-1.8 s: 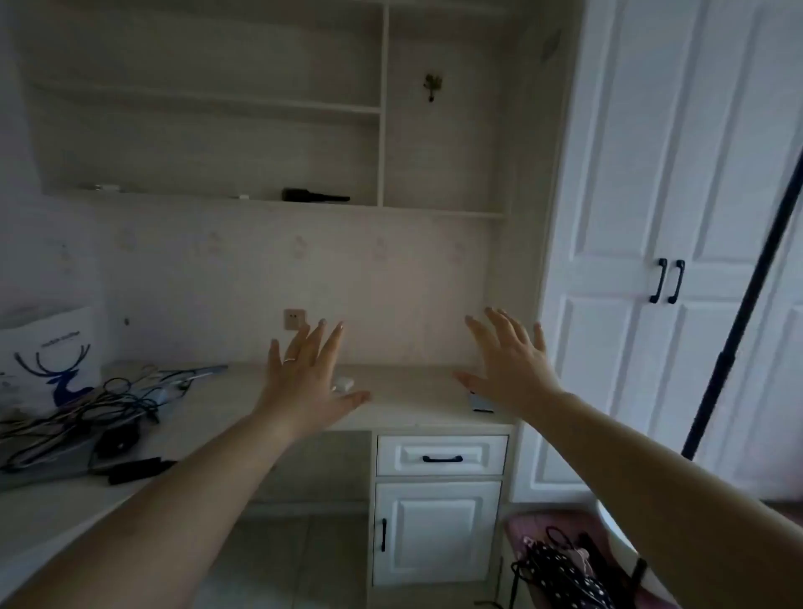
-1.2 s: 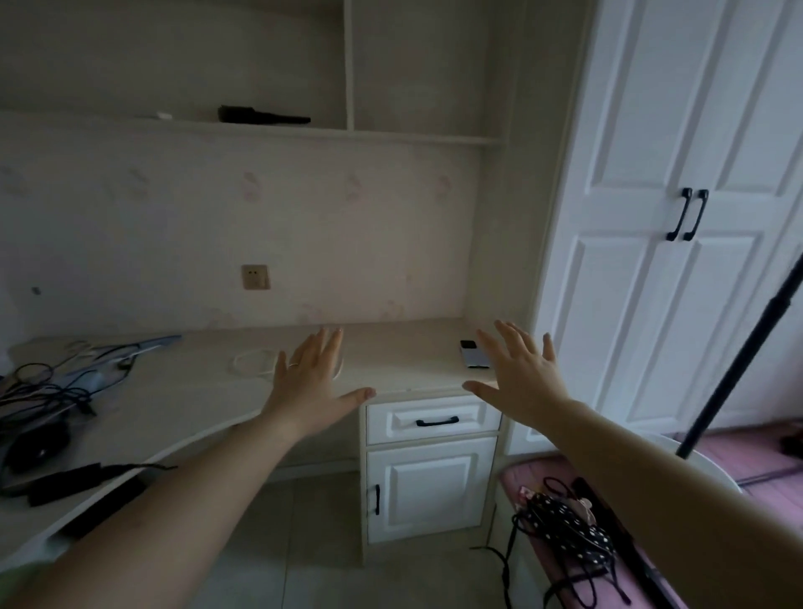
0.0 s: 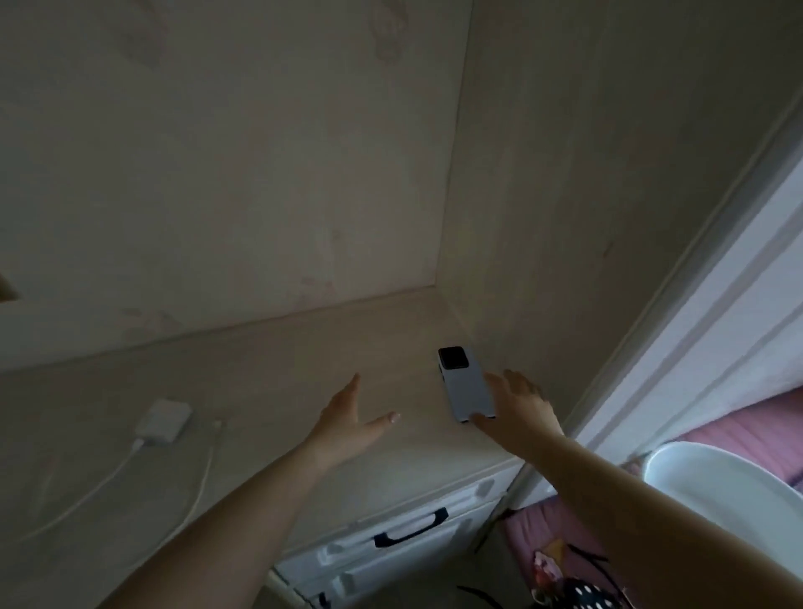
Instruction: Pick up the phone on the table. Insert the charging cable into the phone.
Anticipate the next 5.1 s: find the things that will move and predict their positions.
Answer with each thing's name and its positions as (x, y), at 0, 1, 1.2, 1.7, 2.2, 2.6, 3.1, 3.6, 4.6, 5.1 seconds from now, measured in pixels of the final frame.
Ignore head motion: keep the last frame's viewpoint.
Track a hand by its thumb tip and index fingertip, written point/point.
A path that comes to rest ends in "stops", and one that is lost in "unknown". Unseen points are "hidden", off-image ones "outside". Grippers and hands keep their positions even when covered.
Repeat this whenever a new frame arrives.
light blue smartphone: (465, 383) (456, 374) (431, 368) (314, 425) (205, 533) (109, 526) (56, 488) (56, 449) outside outside
white charging cable: (191, 509) (191, 509) (191, 509) (191, 509) (191, 509) (191, 509) (191, 509) (185, 583) (88, 551) (83, 552)
left hand: (399, 412)/(358, 370) (402, 386)/(394, 380) (391, 386)/(384, 379) (320, 442)/(329, 437) (195, 561)/(209, 541) (81, 548)/(108, 530) (40, 509)/(54, 490) (47, 465)/(60, 455) outside outside
right hand: (468, 416)/(487, 373) (443, 398)/(476, 367) (418, 389)/(446, 361) (319, 464)/(331, 401) (216, 558)/(239, 483) (137, 536)/(138, 521) (99, 481)/(110, 476) (204, 447)/(225, 416) outside outside

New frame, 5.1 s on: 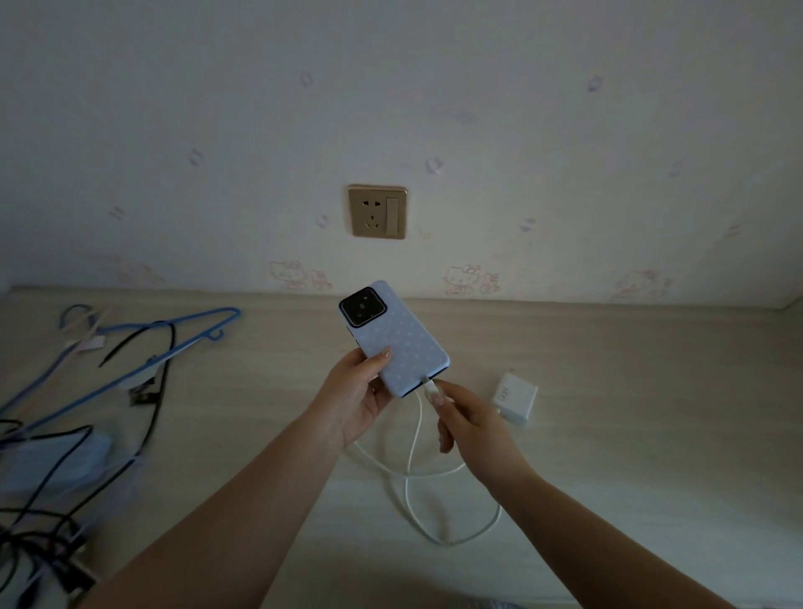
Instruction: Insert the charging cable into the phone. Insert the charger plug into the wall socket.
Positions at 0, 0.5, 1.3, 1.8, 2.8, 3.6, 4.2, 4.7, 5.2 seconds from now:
light blue smartphone: (394, 339) (388, 332) (371, 347) (340, 372) (316, 432) stops
white charging cable: (420, 490) (418, 492) (416, 496) (414, 480) (410, 474) (374, 430) (333, 369) (339, 370) (350, 361)
white charger plug: (514, 398) (514, 398) (514, 398) (514, 398) (422, 336) (370, 238) (365, 220) (367, 215) (369, 210)
left hand: (392, 348)/(399, 339) (390, 344)/(397, 331) (378, 363)/(378, 349) (340, 383)/(342, 371) (305, 442)/(308, 422) (280, 397)/(258, 387) (358, 213)/(365, 221) (360, 212)/(369, 216) (363, 210)/(370, 211)
right hand: (433, 390)/(417, 378) (437, 377)/(423, 389) (415, 395)/(407, 409) (464, 387)/(470, 385) (411, 347)/(447, 327) (359, 242)/(375, 243) (360, 228)/(354, 229) (363, 225)/(357, 226) (364, 219)/(365, 223)

